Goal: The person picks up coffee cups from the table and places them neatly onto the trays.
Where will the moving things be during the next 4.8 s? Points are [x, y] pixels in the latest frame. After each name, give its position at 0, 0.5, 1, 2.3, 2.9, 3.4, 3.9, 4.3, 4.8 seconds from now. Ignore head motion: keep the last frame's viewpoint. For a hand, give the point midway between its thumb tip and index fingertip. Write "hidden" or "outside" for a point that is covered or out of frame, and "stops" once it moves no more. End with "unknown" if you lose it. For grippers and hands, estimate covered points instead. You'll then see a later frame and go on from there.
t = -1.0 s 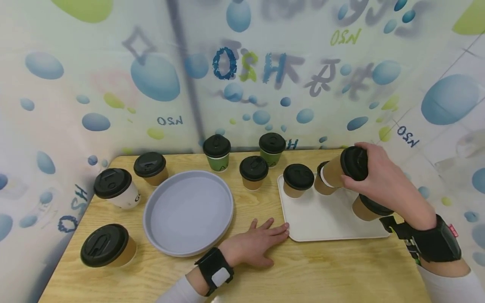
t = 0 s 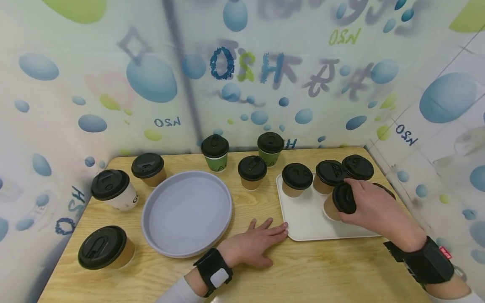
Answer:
brown coffee cup with black lid: [252, 172] [252, 172] [252, 172] [252, 172] [252, 172] [253, 171] [253, 170] [254, 168] [269, 182]
right hand: [339, 198] [337, 202] [336, 202] [277, 184] [259, 175] [253, 171] [249, 170] [250, 169] [264, 182]

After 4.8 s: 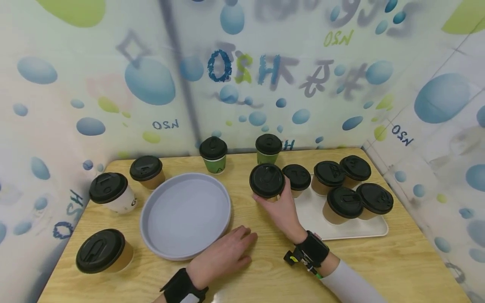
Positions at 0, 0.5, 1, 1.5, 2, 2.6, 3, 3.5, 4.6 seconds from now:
brown coffee cup with black lid: [268, 183] [295, 205] [305, 209] stops
left hand: [249, 249] [249, 247] [249, 249] [250, 250] [250, 249] [253, 241] [255, 190] [259, 148] [263, 148]
right hand: [262, 183] [289, 204] [298, 209] [300, 211] [317, 222] [344, 184] [342, 143] [338, 129] [332, 131]

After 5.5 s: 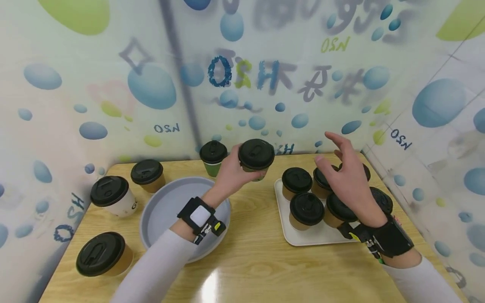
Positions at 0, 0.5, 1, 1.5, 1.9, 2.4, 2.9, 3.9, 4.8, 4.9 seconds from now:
green coffee cup with black lid: [256, 160] [218, 171] [207, 186] [208, 193] [212, 197] [212, 197] [210, 192] stops
left hand: [252, 158] [215, 171] [202, 186] [204, 191] [207, 196] [206, 198] [186, 198] [206, 250] [213, 244] [213, 243]
right hand: [319, 145] [273, 173] [241, 198] [232, 209] [230, 213] [229, 221] [228, 219] [233, 176] [215, 161] [214, 160]

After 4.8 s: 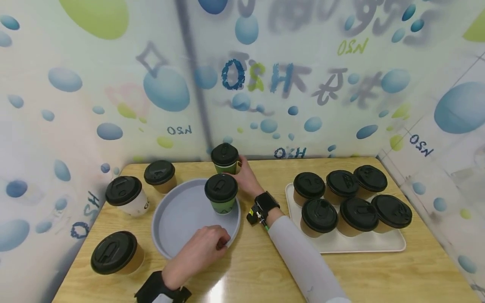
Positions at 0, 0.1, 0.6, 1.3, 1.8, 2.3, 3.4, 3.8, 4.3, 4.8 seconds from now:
green coffee cup with black lid: [221, 194] [221, 194] [221, 194] [215, 187] [210, 185] [203, 182] stops
green coffee cup with black lid: [225, 160] [225, 160] [232, 157] [255, 162] [255, 167] [253, 171] [231, 191] [226, 199] stops
left hand: [223, 247] [223, 246] [225, 244] [231, 231] [234, 223] [222, 245] stops
right hand: [226, 164] [225, 163] [230, 161] [251, 163] [251, 169] [249, 174] [226, 194] [222, 202] [225, 202] [229, 203]

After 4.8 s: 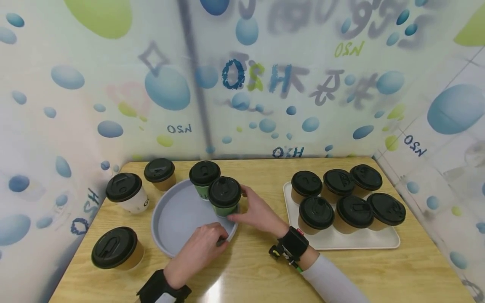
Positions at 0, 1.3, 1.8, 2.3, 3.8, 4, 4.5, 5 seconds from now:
brown coffee cup with black lid: [118, 248] [118, 248] [118, 248] [119, 247] [195, 224] [203, 225] [209, 228] [210, 227]
left hand: [223, 243] [224, 237] [159, 222] [119, 234] [197, 222] [204, 221] [209, 226] [179, 215]
right hand: [228, 200] [239, 213] stops

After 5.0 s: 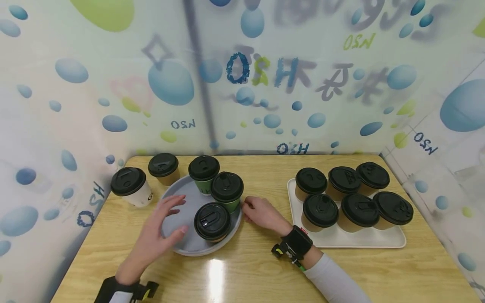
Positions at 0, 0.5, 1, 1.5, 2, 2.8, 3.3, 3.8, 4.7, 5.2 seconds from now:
green coffee cup with black lid: [205, 174] [205, 174] [205, 174] [200, 174] [195, 175] [183, 178] [178, 181] stops
green coffee cup with black lid: [227, 192] [227, 192] [227, 192] [227, 187] [223, 181] [215, 175] [211, 174] stops
brown coffee cup with black lid: [213, 223] [213, 223] [213, 223] [218, 219] [222, 214] [227, 202] stops
white coffee cup with black lid: [132, 187] [132, 187] [132, 186] [132, 187] [124, 191] [161, 203] [192, 219] [199, 220] [205, 225] [205, 225]
left hand: [182, 211] [122, 182] [122, 179] [122, 181] [117, 186] [155, 201] [188, 216] [195, 219] [181, 213] [140, 167]

